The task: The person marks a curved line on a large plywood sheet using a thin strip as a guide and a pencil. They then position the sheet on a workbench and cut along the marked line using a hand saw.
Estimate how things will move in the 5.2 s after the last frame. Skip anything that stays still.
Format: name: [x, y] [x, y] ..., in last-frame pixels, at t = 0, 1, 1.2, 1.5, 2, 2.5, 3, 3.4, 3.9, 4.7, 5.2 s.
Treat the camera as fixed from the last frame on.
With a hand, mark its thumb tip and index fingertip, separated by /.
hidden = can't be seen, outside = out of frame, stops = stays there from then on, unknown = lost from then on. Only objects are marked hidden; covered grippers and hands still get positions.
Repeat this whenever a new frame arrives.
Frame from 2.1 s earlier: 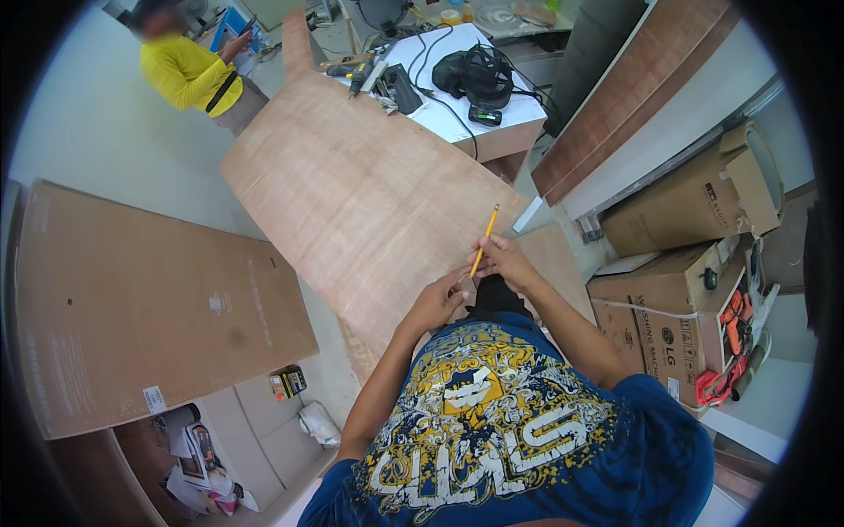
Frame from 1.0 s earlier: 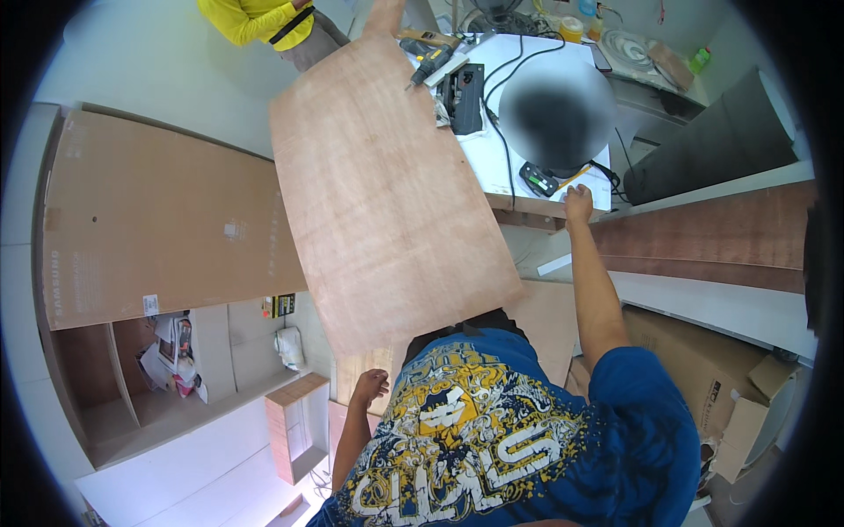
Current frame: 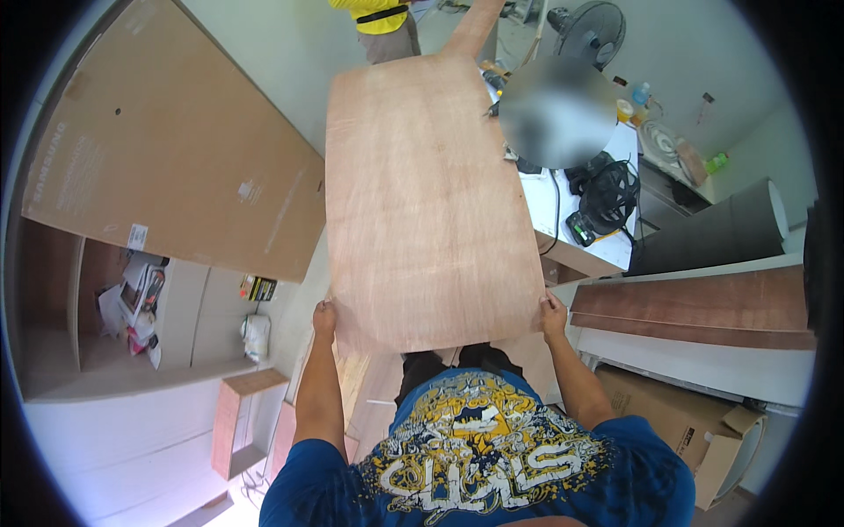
large plywood sheet: [425, 204] [412, 203] [390, 211] [343, 206] [275, 279] [306, 256] [296, 309] [293, 315] [338, 369] [327, 402] [306, 403]
left hand: [328, 299]/[327, 300] [308, 270]/[312, 279] [285, 284]/[289, 294] [239, 330]/[243, 341] [229, 490]/[232, 489] [243, 442]/[245, 440] [289, 464]/[291, 463] [290, 463]/[283, 461] [311, 459]/[306, 460] [299, 474]/[303, 475] [464, 473]/[474, 474]
right hand: [542, 299]/[546, 288] [532, 290]/[531, 299] [517, 296]/[513, 305] [488, 292]/[480, 304] [403, 222]/[380, 231] [425, 233]/[410, 226] [377, 255]/[366, 244] [348, 293]/[340, 284] [377, 295]/[371, 291] [281, 449]/[257, 451] [255, 438]/[240, 442]

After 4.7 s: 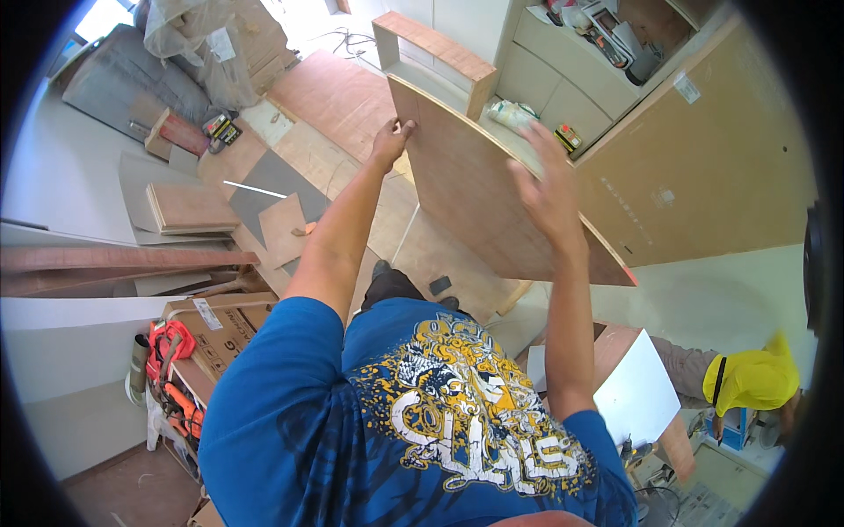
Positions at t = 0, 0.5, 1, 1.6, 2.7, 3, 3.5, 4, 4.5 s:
large plywood sheet: [488, 198] [468, 160] [476, 169] [503, 183] [523, 221] [440, 167] [409, 251] [449, 287] [483, 248]
hand saw with orange handle: [309, 228] [309, 228] [309, 228] [309, 228] [320, 216] [307, 193] [314, 174] [369, 146] [424, 146]
left hand: [413, 121]/[401, 120] [323, 282]/[318, 290] [287, 247]/[290, 252] [284, 253]/[282, 255] [305, 248]/[309, 246] [294, 223]/[301, 213] [296, 197]/[308, 189] [347, 184]/[359, 168] [378, 165]/[386, 152]
right hand: [522, 164]/[530, 133] [502, 110]/[501, 88] [520, 103]/[541, 103] [591, 119]/[609, 121] [617, 143]/[645, 143] [481, 192]/[507, 187] [379, 235]/[406, 233] [380, 222]/[400, 219] [418, 191]/[442, 179]

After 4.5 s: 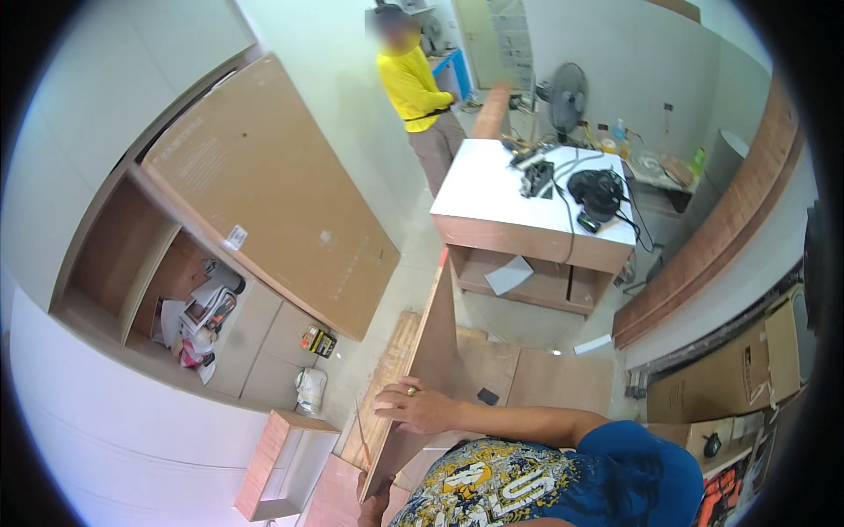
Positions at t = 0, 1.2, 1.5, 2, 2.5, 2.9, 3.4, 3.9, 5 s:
large plywood sheet: [425, 369] [421, 325] [436, 312] [439, 289] [438, 300] [445, 300] [445, 310] [458, 299] [448, 276]
black bag with straps: [596, 192] [596, 192] [596, 192] [592, 183] [588, 173] [584, 157] stops
black and green tape measure: [588, 223] [588, 223] [588, 223] [582, 218] [583, 207] [583, 188] [589, 181] stops
left hand: [393, 480]/[378, 477] [383, 409]/[366, 402] [409, 391]/[391, 389] [416, 368]/[404, 372] [430, 382]/[405, 387] [453, 379]/[448, 392] [461, 371]/[446, 388] [461, 345]/[439, 361] [481, 325]/[456, 344]
right hand: [397, 431]/[380, 415] [561, 310]/[567, 299] [596, 239]/[619, 232] [577, 220]/[610, 210] [580, 206]/[602, 190] [579, 186]/[596, 170] [591, 200]/[599, 193] [574, 240]/[572, 241] [578, 244]/[576, 241]

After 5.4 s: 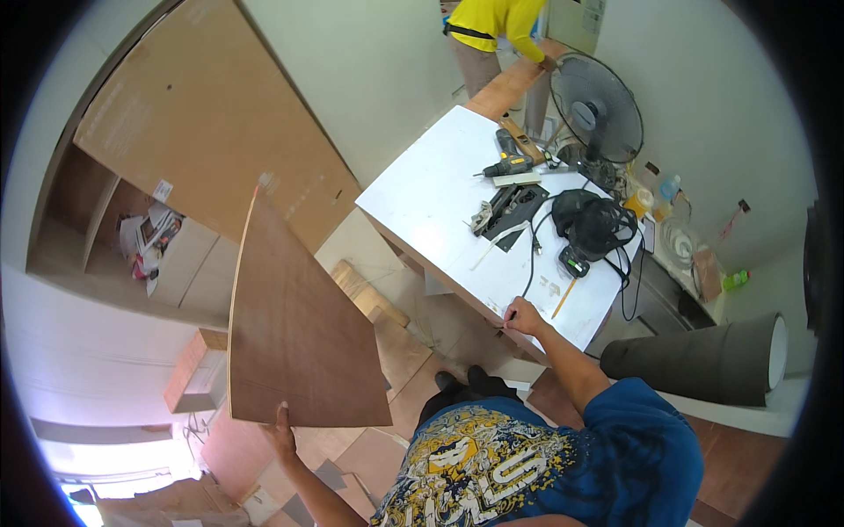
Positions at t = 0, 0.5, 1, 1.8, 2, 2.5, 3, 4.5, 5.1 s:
large plywood sheet: [297, 329] [310, 342] [306, 352] [304, 333] [307, 327] [296, 321] [285, 338] [252, 315] [210, 242]
left hand: [283, 406]/[264, 400] [289, 407]/[274, 397] [273, 406]/[261, 400] [263, 390]/[254, 382] [259, 383]/[251, 378] [264, 378]/[250, 370] [280, 381]/[269, 376] [209, 369]/[204, 357] [87, 231]/[89, 200]
right hand: [504, 324]/[505, 320] [498, 325]/[499, 317] [577, 342]/[576, 352] [543, 368]/[540, 375] [545, 373]/[542, 379] [558, 372]/[564, 369] [567, 340]/[569, 331] [349, 316]/[357, 299] [328, 317]/[333, 312]

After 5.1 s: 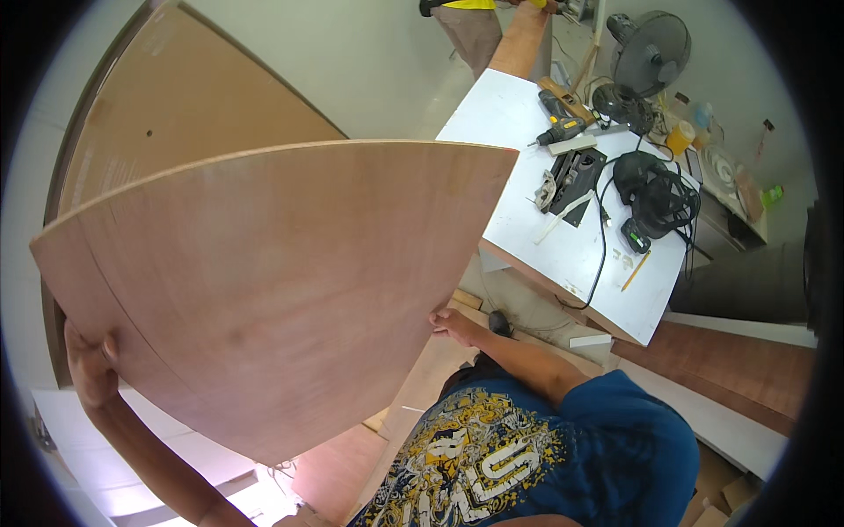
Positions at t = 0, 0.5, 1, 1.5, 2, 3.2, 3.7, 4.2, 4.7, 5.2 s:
large plywood sheet: [277, 283] [374, 222] [429, 224] [445, 227] [447, 237] [396, 285] [409, 276] [410, 267] [405, 264] [397, 277]
hand saw with orange handle: hidden hidden hidden hidden [357, 133] [331, 439] [333, 459] hidden hidden hidden
left hand: [109, 335]/[97, 289] [254, 111]/[255, 115] [369, 118]/[361, 123] [396, 131]/[387, 135] [364, 144]/[362, 138] [348, 448]/[353, 451] [344, 459]/[348, 463] [349, 428]/[351, 432] [345, 412]/[345, 415] [339, 420]/[339, 422]
right hand: [427, 321]/[424, 313] [464, 328]/[457, 333] [477, 314]/[473, 315] [482, 303]/[479, 309] [489, 304]/[483, 310] [493, 282]/[479, 293] [477, 282]/[469, 291] [465, 280]/[461, 276] [444, 284]/[441, 275] [445, 283]/[442, 271]

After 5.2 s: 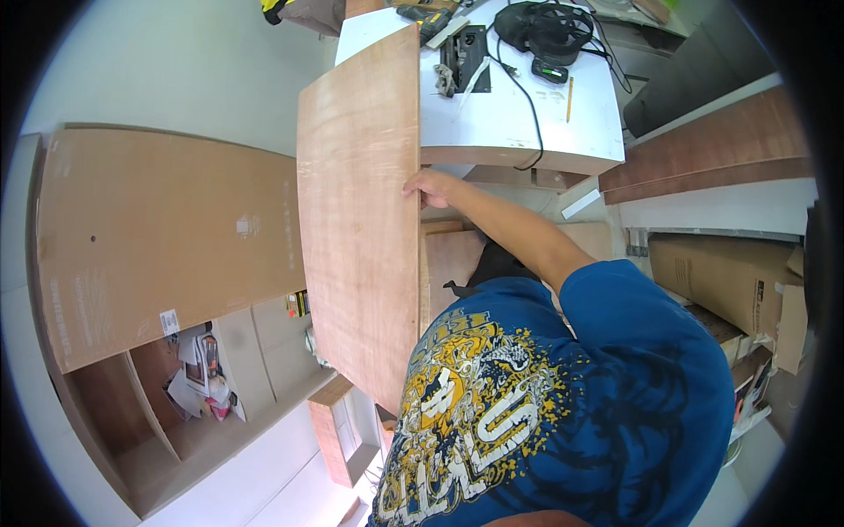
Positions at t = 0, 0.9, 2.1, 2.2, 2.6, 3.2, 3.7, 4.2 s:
large plywood sheet: [360, 217] [360, 218] [368, 269] [366, 275] [370, 260] [389, 268] [416, 236] [462, 193]
hand saw with orange handle: hidden [381, 419] [404, 424] [409, 426] [416, 424] [443, 423] [477, 425] [421, 361]
left hand: [389, 388]/[389, 390] [392, 385]/[391, 386] [421, 420]/[415, 420] [427, 422]/[419, 420] [444, 422]/[438, 424] [480, 412]/[473, 416] [508, 426]/[500, 429] [464, 385]/[453, 384]
right hand: [402, 193]/[394, 186] [410, 195]/[402, 187] [432, 162]/[429, 159] [430, 161]/[428, 157] [431, 146]/[433, 144] [452, 264]/[453, 259] [487, 238]/[483, 236] [523, 104]/[520, 112]

